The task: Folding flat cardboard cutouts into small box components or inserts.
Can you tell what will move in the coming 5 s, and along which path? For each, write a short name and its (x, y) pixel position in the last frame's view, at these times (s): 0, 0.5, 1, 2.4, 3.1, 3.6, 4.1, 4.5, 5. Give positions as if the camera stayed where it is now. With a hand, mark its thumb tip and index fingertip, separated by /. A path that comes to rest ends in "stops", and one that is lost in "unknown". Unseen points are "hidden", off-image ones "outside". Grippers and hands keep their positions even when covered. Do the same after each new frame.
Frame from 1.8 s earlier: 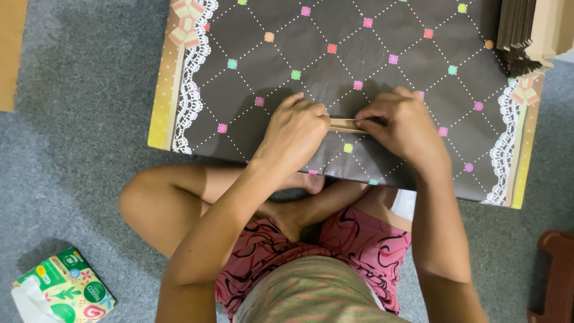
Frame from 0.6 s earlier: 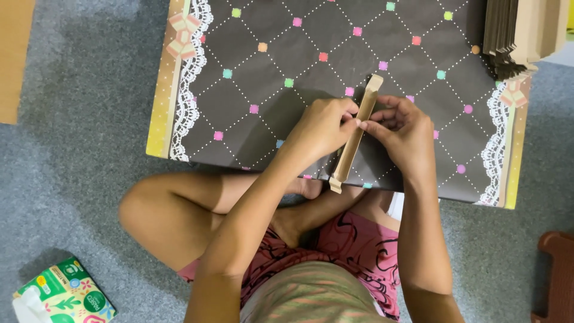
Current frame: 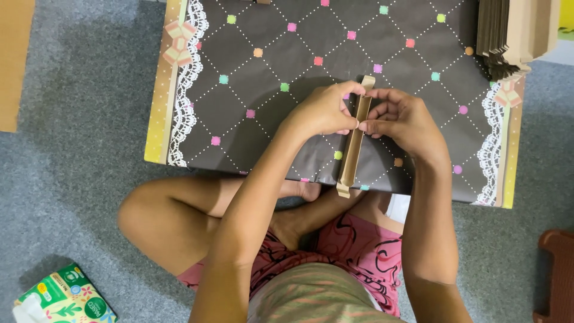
narrow brown cardboard tray: (356, 137) (354, 142) (355, 142) (356, 144) (357, 143) (358, 144) (359, 129) (357, 127) (356, 123)
left hand: (352, 127)/(364, 95) (354, 132)/(359, 99) (355, 129)/(357, 92) (353, 131)/(357, 98) (353, 131)/(358, 99) (354, 127)/(357, 98) (353, 113)/(351, 73) (353, 108)/(358, 106) (349, 155)/(358, 147)
right hand: (360, 128)/(367, 97) (369, 108)/(377, 84) (367, 108)/(369, 100) (361, 111)/(362, 105) (367, 105)/(367, 104) (375, 104)/(369, 99) (371, 105)/(363, 94) (364, 151)/(365, 135) (356, 159)/(361, 149)

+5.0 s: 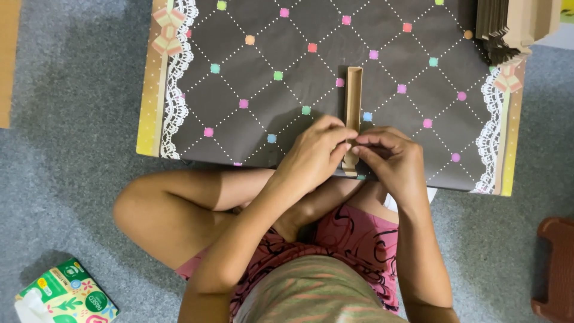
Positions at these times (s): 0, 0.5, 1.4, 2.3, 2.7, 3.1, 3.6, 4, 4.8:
narrow brown cardboard tray: (352, 113) (354, 113) (353, 111) (352, 109) (351, 108) (352, 109) (349, 109) (345, 110) (337, 125)
left hand: (346, 146)/(355, 137) (342, 160)/(350, 142) (342, 159)/(350, 141) (344, 155)/(349, 147) (344, 155)/(349, 145) (343, 156)/(349, 142) (345, 156)/(346, 147) (349, 154)/(349, 145) (298, 137)/(289, 113)
right hand: (353, 150)/(357, 139) (355, 166)/(356, 144) (353, 163)/(356, 153) (352, 156)/(359, 148) (354, 154)/(353, 148) (354, 156)/(353, 151) (354, 161)/(357, 145) (348, 167)/(361, 143) (374, 140)/(376, 119)

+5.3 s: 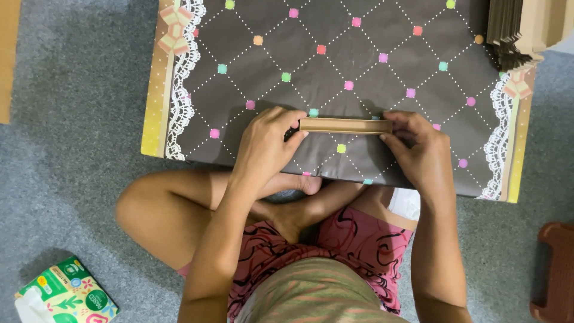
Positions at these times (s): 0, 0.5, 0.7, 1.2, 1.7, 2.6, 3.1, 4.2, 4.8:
left hand: (301, 134)/(305, 116) (299, 133)/(307, 114) (300, 133)/(307, 115) (311, 132)/(314, 131) (338, 131)/(338, 132) (345, 131)/(348, 130) (347, 131)/(350, 131) (324, 119)/(325, 121) (291, 125)/(293, 103)
right hand: (384, 138)/(387, 114) (378, 134)/(381, 123) (378, 138)/(380, 131) (369, 139)/(370, 132) (359, 138)/(361, 132) (362, 128)/(363, 121) (361, 138)/(362, 131) (361, 136)/(360, 130) (360, 134)/(360, 129)

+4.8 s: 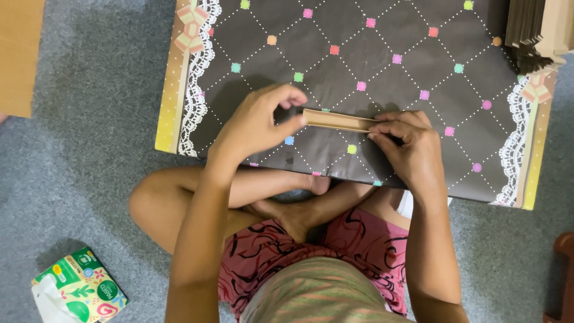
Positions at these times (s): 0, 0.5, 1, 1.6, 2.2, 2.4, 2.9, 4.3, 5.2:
left hand: (302, 124)/(305, 103) (302, 131)/(307, 106) (308, 126)/(309, 125) (331, 128)/(332, 128) (359, 129)/(357, 130) (358, 129)/(361, 128) (358, 128)/(361, 126) (359, 129)/(360, 128) (333, 112)/(329, 113)
right hand: (371, 135)/(371, 129) (372, 134)/(372, 130) (371, 135)/(373, 131) (370, 135)/(372, 131) (367, 135)/(369, 130) (389, 133)/(390, 123) (383, 139)/(398, 130) (368, 139)/(370, 128) (371, 134)/(370, 128)

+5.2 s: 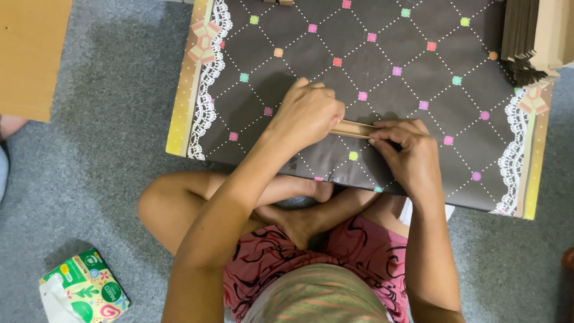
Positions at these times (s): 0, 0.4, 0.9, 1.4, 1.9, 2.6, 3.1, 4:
left hand: (336, 121)/(331, 122) (325, 117)/(322, 122) (303, 137)/(300, 110) (305, 133)/(304, 111) (308, 127)/(309, 129) (313, 131)/(314, 131) (318, 132)/(318, 133) (320, 132)/(320, 134)
right hand: (371, 142)/(371, 137) (371, 140)/(371, 135) (370, 140)/(371, 135) (373, 139)/(372, 135) (374, 138)/(375, 134) (363, 136)/(366, 133) (347, 136)/(349, 131) (329, 137)/(332, 132)

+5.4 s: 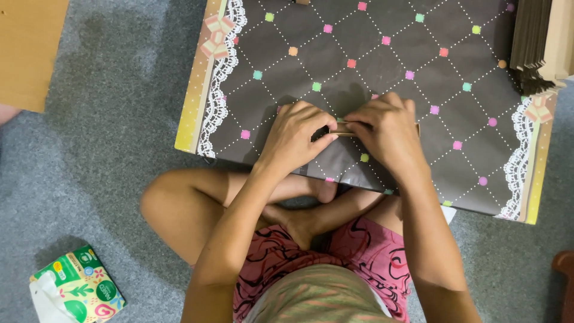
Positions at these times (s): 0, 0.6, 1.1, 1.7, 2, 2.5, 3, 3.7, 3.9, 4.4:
narrow brown cardboard tray: (373, 128) (372, 127) (369, 126) (378, 130) (375, 131) (375, 135) (380, 132) (381, 132) (381, 132) (349, 85)
left hand: (330, 138)/(331, 130) (332, 136)/(331, 131) (332, 137)/(330, 131) (346, 157)/(348, 135) (355, 169)/(356, 151) (362, 172)/(361, 154) (364, 169)/(358, 153) (366, 167)/(359, 152) (363, 168)/(359, 151) (329, 124)/(328, 103)
right hand: (348, 129)/(348, 121) (377, 127)/(377, 121) (393, 124)/(393, 114) (412, 121)/(424, 103) (403, 110)/(402, 100) (392, 99)/(400, 101) (406, 109)/(395, 96) (410, 100)/(400, 96) (405, 100)/(400, 92) (399, 97)/(410, 56)

